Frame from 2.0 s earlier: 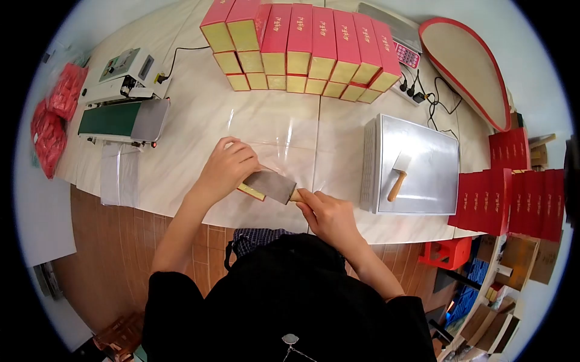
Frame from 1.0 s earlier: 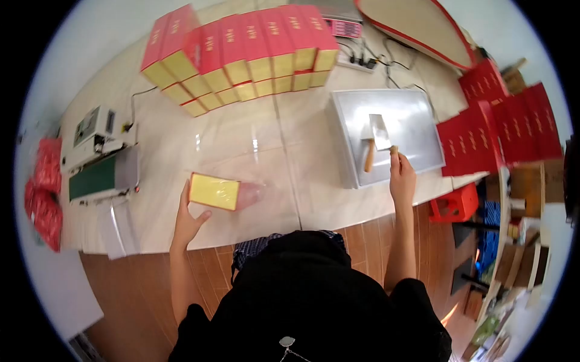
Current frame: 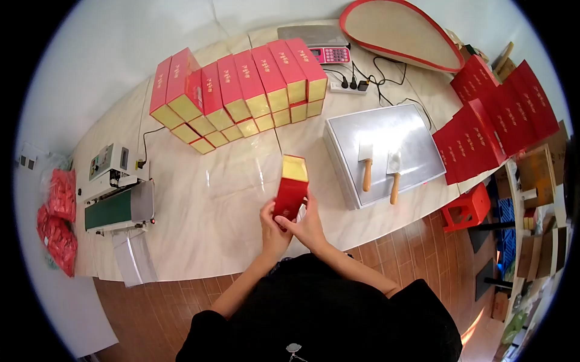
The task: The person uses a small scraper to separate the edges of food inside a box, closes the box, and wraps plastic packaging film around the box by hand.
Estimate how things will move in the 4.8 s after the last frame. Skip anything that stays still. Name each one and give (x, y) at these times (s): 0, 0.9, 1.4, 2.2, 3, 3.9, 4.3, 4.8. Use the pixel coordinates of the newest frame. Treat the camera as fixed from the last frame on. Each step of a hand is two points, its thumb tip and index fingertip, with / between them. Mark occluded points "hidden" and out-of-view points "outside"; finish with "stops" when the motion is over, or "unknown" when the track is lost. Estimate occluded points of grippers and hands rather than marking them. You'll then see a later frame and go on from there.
red and gold box in clear film: (292, 188) (260, 187) (252, 215) (248, 207) (251, 209) (249, 209) (251, 209) (241, 214)
metal scraper with wooden handle: (366, 158) (366, 158) (366, 158) (359, 157) (294, 219) (281, 212) (310, 214) (272, 211)
left hand: (293, 219)/(272, 203) (232, 201)/(244, 193) (212, 216)/(219, 202) (271, 213)/(264, 212) (246, 209)/(242, 206) (248, 215)/(247, 213) (247, 216)/(246, 213) (218, 222)/(218, 209)
right hand: (276, 219)/(303, 186) (273, 212)/(284, 181) (277, 228)/(275, 201) (365, 165)/(372, 167) (312, 225)/(315, 218) (298, 217)/(300, 211) (329, 219)/(332, 209) (288, 220)/(289, 214)

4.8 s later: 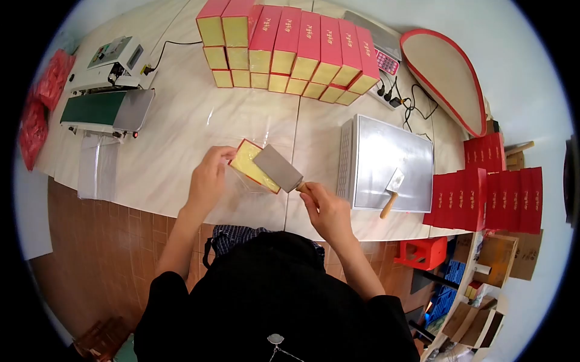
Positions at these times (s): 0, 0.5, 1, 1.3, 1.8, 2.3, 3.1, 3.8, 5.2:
red and gold box in clear film: (254, 167) (266, 166) (268, 169) (266, 170) (264, 165) (259, 165) (257, 161) (259, 165) (265, 165)
metal scraper with wooden handle: (288, 177) (273, 181) (277, 182) (319, 196) (279, 183) (287, 183) (283, 190) (272, 170) (375, 177)
left hand: (223, 165)/(231, 151) (258, 183)/(260, 175) (265, 167)/(258, 166) (265, 165)/(259, 163) (262, 150)/(259, 148) (223, 146)/(244, 134) (217, 140)/(253, 136) (218, 139)/(253, 136) (266, 164)/(249, 130)
right hand: (303, 194)/(307, 188) (292, 193)/(295, 187) (296, 193)/(298, 187) (339, 205)/(340, 198) (300, 194)/(302, 188) (306, 198)/(313, 196) (307, 202)/(309, 195) (289, 182)/(298, 182) (377, 185)/(372, 190)

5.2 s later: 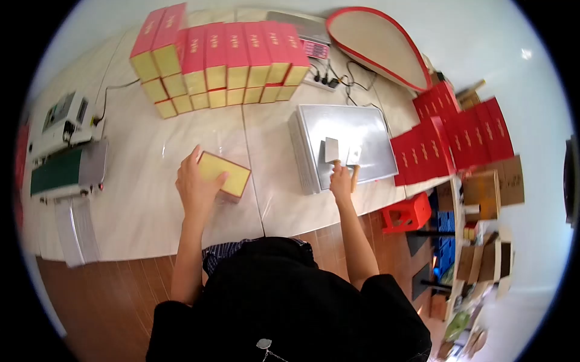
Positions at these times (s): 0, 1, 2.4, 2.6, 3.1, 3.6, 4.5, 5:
red and gold box in clear film: (224, 176) (220, 166) (229, 178) (229, 178) (237, 177) (223, 172) (223, 178) (220, 173)
metal scraper with wooden handle: (354, 161) (354, 161) (354, 161) (354, 161) (354, 161) (357, 161) (287, 178) (264, 179)
left hand: (224, 174)/(199, 148) (196, 201)/(207, 200) (228, 162)/(238, 144) (250, 166)/(256, 160) (243, 156)/(241, 155) (265, 167)/(247, 166) (234, 167)/(228, 168) (237, 197)/(236, 181)
right hand: (336, 163)/(334, 170) (215, 181)/(216, 141) (279, 158)/(280, 146) (313, 160)/(313, 152) (358, 172)/(364, 177) (355, 168)/(361, 172) (304, 185)/(306, 179) (279, 187)/(283, 181)

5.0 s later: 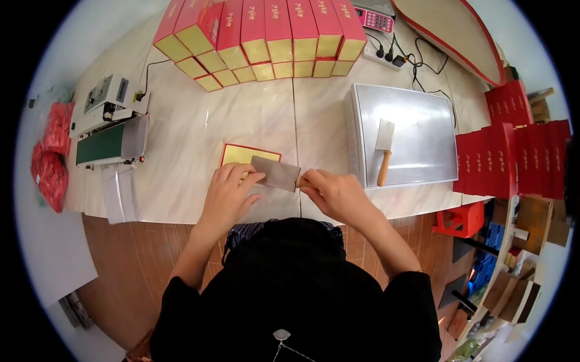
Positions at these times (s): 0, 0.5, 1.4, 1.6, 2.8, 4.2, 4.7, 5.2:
red and gold box in clear film: (249, 161) (251, 161) (255, 167) (259, 165) (257, 169) (327, 157) (253, 174) (233, 174)
metal scraper with wooden handle: (289, 178) (287, 178) (319, 190) (299, 199) (288, 173) (406, 160) stops
left hand: (258, 194)/(257, 177) (250, 178)/(246, 173) (253, 167)/(247, 165) (254, 165)/(249, 163) (254, 164)/(255, 163) (323, 196)/(304, 166) (215, 179)/(215, 153) (185, 164)/(187, 151)
right hand: (304, 190)/(311, 183) (302, 185)/(310, 181) (335, 202)/(339, 193) (317, 205)/(321, 197) (302, 179)/(310, 176) (309, 177)/(341, 160) (265, 200)/(279, 160) (309, 164)/(325, 141)

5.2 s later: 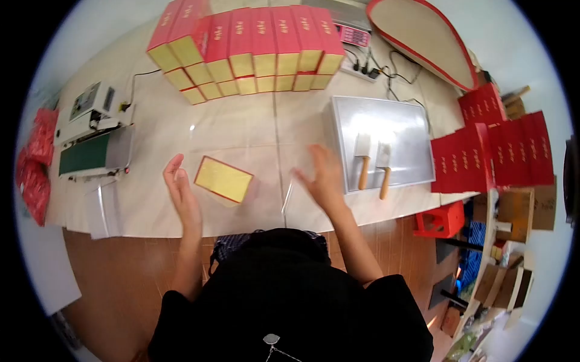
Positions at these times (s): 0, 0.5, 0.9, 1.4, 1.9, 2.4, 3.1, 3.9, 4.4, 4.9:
metal scraper with wooden handle: (363, 155) (360, 149) (286, 200) (265, 203) (256, 190) (272, 200) (239, 186) (236, 192) (280, 197) (239, 195)
left hand: (178, 169)/(179, 157) (243, 191)/(236, 194) (232, 182)/(226, 184) (218, 181)/(215, 176) (221, 182)/(219, 180) (215, 186)/(216, 182) (185, 191)/(187, 169) (224, 184)/(220, 181) (224, 178)/(222, 175) (222, 172)/(219, 166)
right hand: (295, 170)/(310, 147) (359, 163)/(365, 165) (308, 212)/(311, 204) (283, 213)/(287, 208) (273, 200)/(278, 195) (289, 207)/(290, 200) (255, 199)/(256, 190) (248, 200)/(250, 196) (300, 205)/(305, 202) (255, 203)/(262, 198)

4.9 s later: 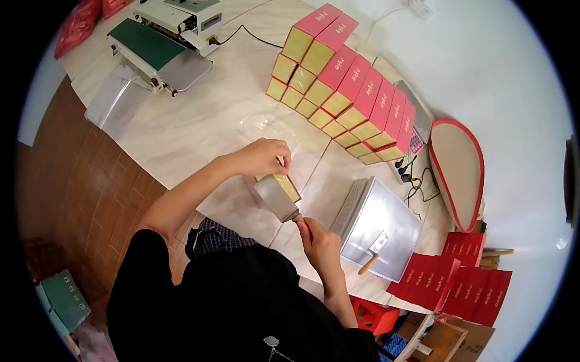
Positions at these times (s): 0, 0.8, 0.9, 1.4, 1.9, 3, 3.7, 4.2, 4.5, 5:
red and gold box in clear film: (279, 186) (274, 182) (274, 183) (273, 183) (274, 182) (275, 181) (286, 179) (352, 103) (359, 48) (352, 53)
metal scraper with wooden handle: (285, 207) (301, 226) (303, 230) (287, 198) (287, 197) (328, 206) (371, 233) stops
left hand: (281, 178)/(282, 172) (251, 143)/(271, 145) (252, 144)/(272, 145) (245, 144)/(278, 154) (246, 144)/(276, 154) (245, 149)/(275, 147) (291, 164)/(287, 144) (291, 178)/(297, 164) (241, 170)/(246, 172) (256, 169)/(261, 174)
right hand: (298, 224)/(302, 223) (309, 243)/(318, 247) (312, 247)/(320, 251) (298, 214)/(304, 215) (292, 210)/(302, 215) (331, 215)/(330, 210) (331, 219)/(353, 214) (357, 120)/(378, 116) (358, 50)/(374, 48) (331, 171)/(340, 163)

